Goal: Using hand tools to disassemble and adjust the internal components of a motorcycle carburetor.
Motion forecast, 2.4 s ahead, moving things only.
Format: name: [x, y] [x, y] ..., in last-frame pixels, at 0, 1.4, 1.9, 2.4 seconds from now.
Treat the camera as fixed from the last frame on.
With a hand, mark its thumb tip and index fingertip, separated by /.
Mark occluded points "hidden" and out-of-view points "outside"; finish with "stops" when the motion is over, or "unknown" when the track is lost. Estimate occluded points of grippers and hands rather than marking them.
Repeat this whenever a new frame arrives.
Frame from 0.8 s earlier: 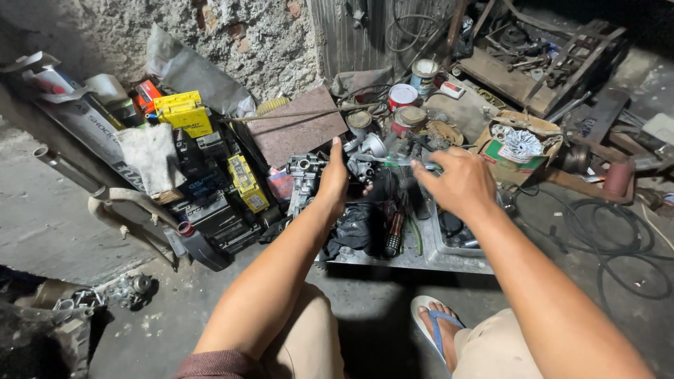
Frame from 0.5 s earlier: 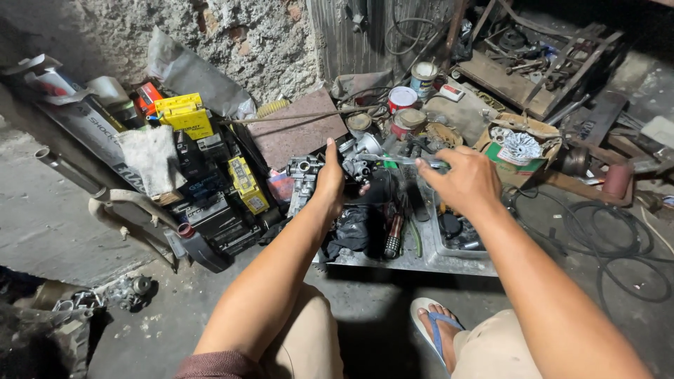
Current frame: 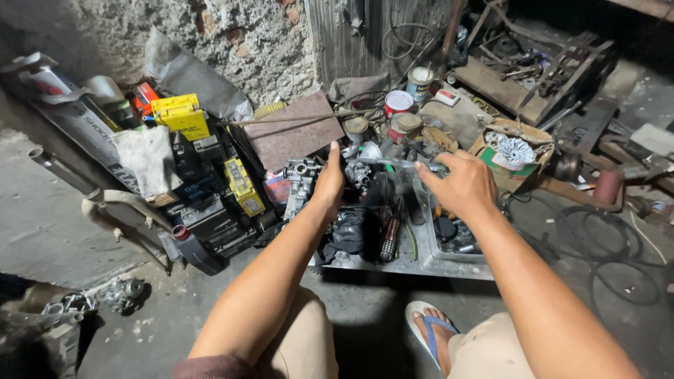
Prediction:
right hand: [421, 168]/[434, 165] [423, 171]/[436, 168] [421, 170]/[438, 167] [421, 175]/[436, 186]

